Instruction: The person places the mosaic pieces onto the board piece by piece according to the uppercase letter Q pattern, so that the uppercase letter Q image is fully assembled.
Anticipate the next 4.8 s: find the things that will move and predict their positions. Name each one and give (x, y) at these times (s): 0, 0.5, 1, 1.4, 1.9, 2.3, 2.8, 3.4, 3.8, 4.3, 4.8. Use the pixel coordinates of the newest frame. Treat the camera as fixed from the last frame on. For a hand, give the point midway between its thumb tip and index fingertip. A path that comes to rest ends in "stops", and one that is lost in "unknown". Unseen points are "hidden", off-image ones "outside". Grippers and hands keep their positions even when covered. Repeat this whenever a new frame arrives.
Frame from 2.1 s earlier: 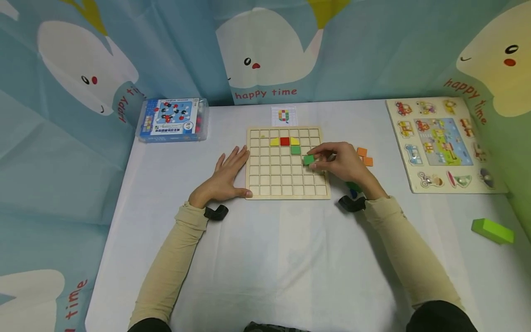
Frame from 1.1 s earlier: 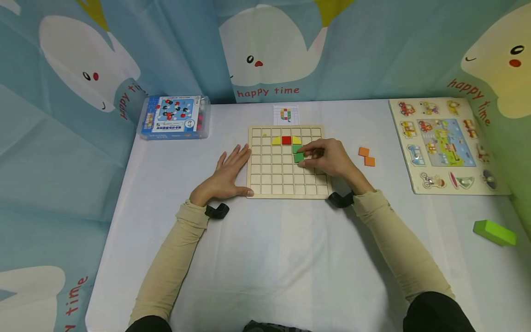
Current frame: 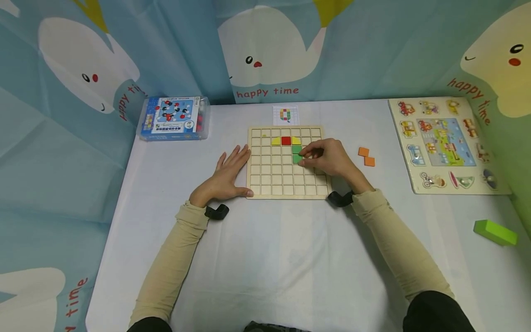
orange square mosaic tile: (363, 152) (363, 152) (364, 152) (364, 153) (360, 156) (361, 153) (360, 149) (344, 148) (326, 146) (307, 145) (294, 146)
right hand: (312, 160) (325, 154) (367, 150) (375, 156) (372, 158) (376, 154) (375, 150) (356, 147) (340, 145) (319, 144) (306, 145)

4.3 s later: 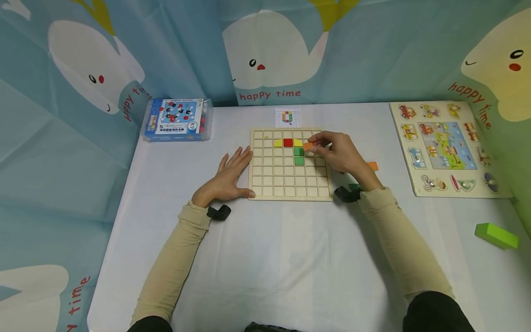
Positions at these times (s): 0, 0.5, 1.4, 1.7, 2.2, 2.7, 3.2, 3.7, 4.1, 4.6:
orange square mosaic tile: (309, 147) (296, 147) (281, 151) stops
right hand: (321, 146) (308, 147) (293, 150) (291, 151) (289, 152) (288, 152) (289, 152) stops

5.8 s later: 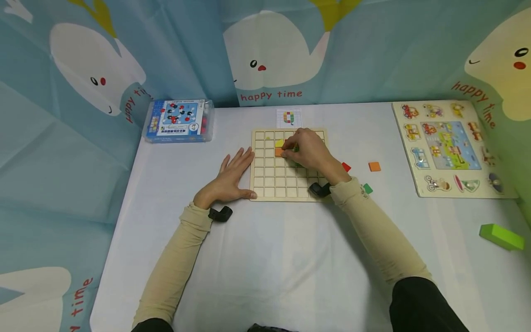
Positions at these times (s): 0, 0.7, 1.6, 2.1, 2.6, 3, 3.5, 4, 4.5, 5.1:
orange square mosaic tile: (374, 167) (374, 167) (375, 167) (375, 167) (375, 168) (373, 160) (354, 157) (330, 154) (304, 157) (285, 161)
right hand: (293, 152) (294, 152) (376, 159) (387, 167) (387, 169) (385, 162) (366, 157) (343, 154) (315, 157) (297, 161)

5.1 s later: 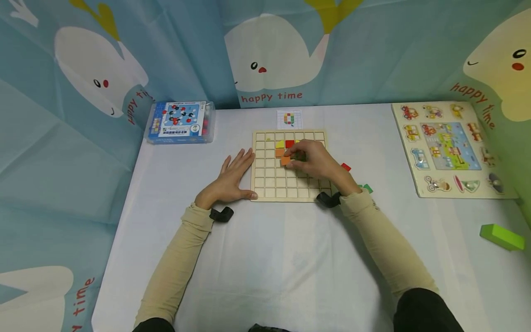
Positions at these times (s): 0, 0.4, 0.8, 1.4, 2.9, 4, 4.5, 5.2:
green quarter-circle mosaic tile: (358, 188) (358, 188) (358, 188) (358, 188) (358, 188) (353, 188) (349, 184) (347, 184)
right hand: (297, 162) (294, 163) (292, 163) (292, 163) (376, 189) (369, 193) (366, 187) (360, 185)

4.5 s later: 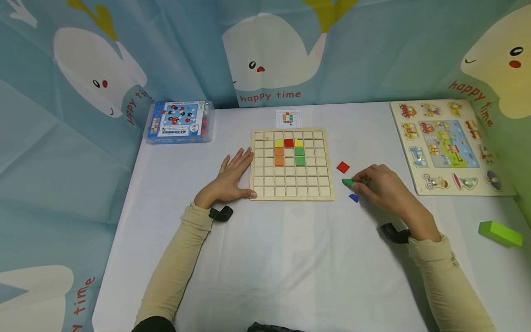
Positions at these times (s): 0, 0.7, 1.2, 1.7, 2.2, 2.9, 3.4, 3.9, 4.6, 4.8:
green quarter-circle mosaic tile: (348, 183) (345, 182) (345, 176) (331, 173) (309, 170) (284, 171) (280, 170) stops
right hand: (365, 185) (359, 184) (359, 180) (343, 173) (321, 171) (296, 173) (292, 173) (292, 172) (321, 167) (341, 165)

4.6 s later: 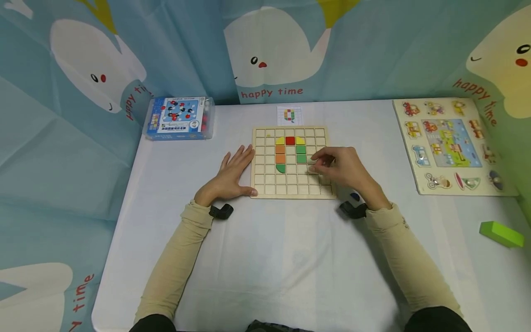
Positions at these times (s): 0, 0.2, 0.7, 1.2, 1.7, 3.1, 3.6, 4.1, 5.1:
red square mosaic tile: (345, 165) (345, 165) (345, 165) (344, 165) (344, 163) (316, 162) (301, 167) (293, 168) (291, 170)
right hand: (323, 165) (343, 163) (361, 169) (358, 170) (358, 166) (329, 162) (314, 166) (307, 168) (303, 170)

